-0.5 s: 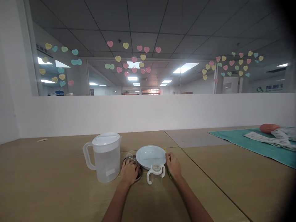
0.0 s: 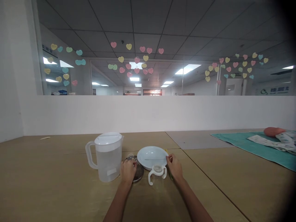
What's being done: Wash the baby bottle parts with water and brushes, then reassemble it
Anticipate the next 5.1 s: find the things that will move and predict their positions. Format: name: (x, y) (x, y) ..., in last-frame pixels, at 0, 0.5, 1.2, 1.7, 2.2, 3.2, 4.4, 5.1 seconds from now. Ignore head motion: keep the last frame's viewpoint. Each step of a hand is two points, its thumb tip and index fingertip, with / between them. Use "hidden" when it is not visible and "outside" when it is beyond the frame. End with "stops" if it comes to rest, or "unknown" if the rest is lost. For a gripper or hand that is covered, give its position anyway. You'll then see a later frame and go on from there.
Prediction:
clear weighted straw with round disc: (132, 159) (135, 154) (147, 164) (141, 160) (140, 160) (142, 159) (144, 161) (144, 161)
left hand: (135, 163)/(136, 163) (134, 157)/(137, 154) (148, 165)/(151, 167) (141, 162)/(144, 160) (138, 162)/(142, 160) (140, 162)/(143, 158) (144, 162)/(145, 161) (143, 162)/(145, 160)
right hand: (168, 157)/(168, 159) (167, 156)/(168, 159) (165, 155)/(165, 154) (168, 152)/(168, 152) (171, 150)/(170, 152) (171, 150)/(171, 152) (174, 149)/(173, 151) (168, 151)/(167, 152)

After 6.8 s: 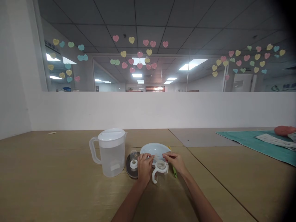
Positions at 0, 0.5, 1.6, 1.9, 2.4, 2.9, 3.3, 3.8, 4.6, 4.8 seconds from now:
right hand: (163, 155)/(163, 157) (162, 156)/(160, 156) (163, 157)/(162, 156) (162, 158)/(160, 157) (165, 152)/(164, 153) (173, 148)/(170, 149) (161, 156)/(159, 154) (162, 154)/(160, 154) (167, 154)/(165, 155) (169, 154)/(168, 155)

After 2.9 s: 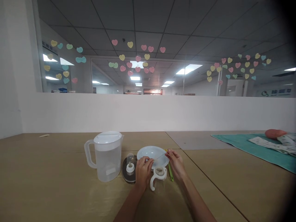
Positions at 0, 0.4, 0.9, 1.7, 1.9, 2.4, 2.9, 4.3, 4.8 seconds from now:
thin wire straw brush: (161, 155) (157, 158) (158, 157) (162, 158) (162, 157) (175, 158) (162, 156) (163, 157) (161, 159)
clear weighted straw with round disc: (154, 160) (154, 160) (155, 160) (155, 160) (155, 160) (145, 159) (147, 158) (154, 146) (156, 159)
left hand: (152, 161)/(154, 160) (151, 162)/(154, 161) (152, 162)/(154, 161) (152, 161)/(154, 160) (151, 160)/(154, 159) (146, 159)/(148, 158) (145, 158)/(149, 159) (155, 148)/(156, 147) (155, 158)/(157, 158)
right hand: (170, 151)/(168, 152) (158, 159)/(156, 157) (159, 157)/(157, 157) (164, 157)/(162, 158) (166, 157)/(165, 158) (177, 155)/(176, 157) (170, 154)/(168, 155) (167, 155)/(166, 156) (166, 159)/(164, 160)

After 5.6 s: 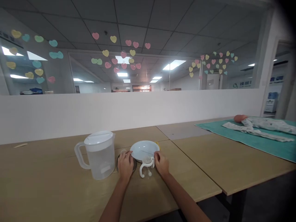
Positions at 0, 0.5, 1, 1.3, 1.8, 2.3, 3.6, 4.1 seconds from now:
white screw collar with nipple: (129, 157) (131, 153) (144, 151) (150, 149) (154, 150) (156, 150) (147, 159) (147, 161)
left hand: (131, 156)/(133, 151) (129, 155)/(131, 151) (143, 152)/(142, 150) (149, 147)/(151, 145) (147, 148)/(146, 144) (140, 155)/(144, 151) (145, 163)/(143, 156) (150, 171)/(146, 156)
right hand: (156, 153)/(154, 154) (156, 153)/(153, 153) (154, 152)/(153, 151) (150, 154)/(151, 144) (153, 153)/(154, 146) (156, 152)/(157, 148) (148, 164)/(150, 158) (149, 164)/(150, 160)

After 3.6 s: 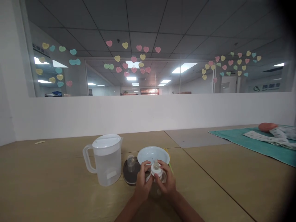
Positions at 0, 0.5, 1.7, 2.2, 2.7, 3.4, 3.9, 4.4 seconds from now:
left hand: (154, 173)/(152, 164) (160, 183)/(155, 164) (156, 180)/(154, 164) (156, 179)/(152, 165) (156, 179)/(151, 162) (143, 172)/(141, 160) (136, 172)/(137, 164) (137, 165)/(134, 159)
right hand: (158, 175)/(159, 168) (159, 174)/(159, 169) (157, 186)/(154, 178) (158, 183)/(156, 175) (158, 172)/(155, 161) (153, 172)/(157, 164) stops

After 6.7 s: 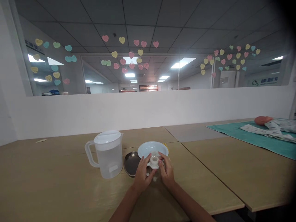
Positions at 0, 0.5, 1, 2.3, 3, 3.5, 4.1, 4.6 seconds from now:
clear dome bottle cap: (155, 156) (154, 157) (157, 155) (163, 151) (160, 155) hidden hidden hidden
left hand: (154, 170)/(151, 155) (157, 174)/(150, 154) (158, 174)/(152, 155) (157, 174)/(151, 157) stops
right hand: (161, 161)/(159, 154) (160, 162)/(158, 157) (158, 160)/(159, 154) (164, 155)/(166, 147) (163, 156)/(161, 153) (154, 164)/(155, 158) (162, 158)/(160, 150) (164, 157)/(162, 150)

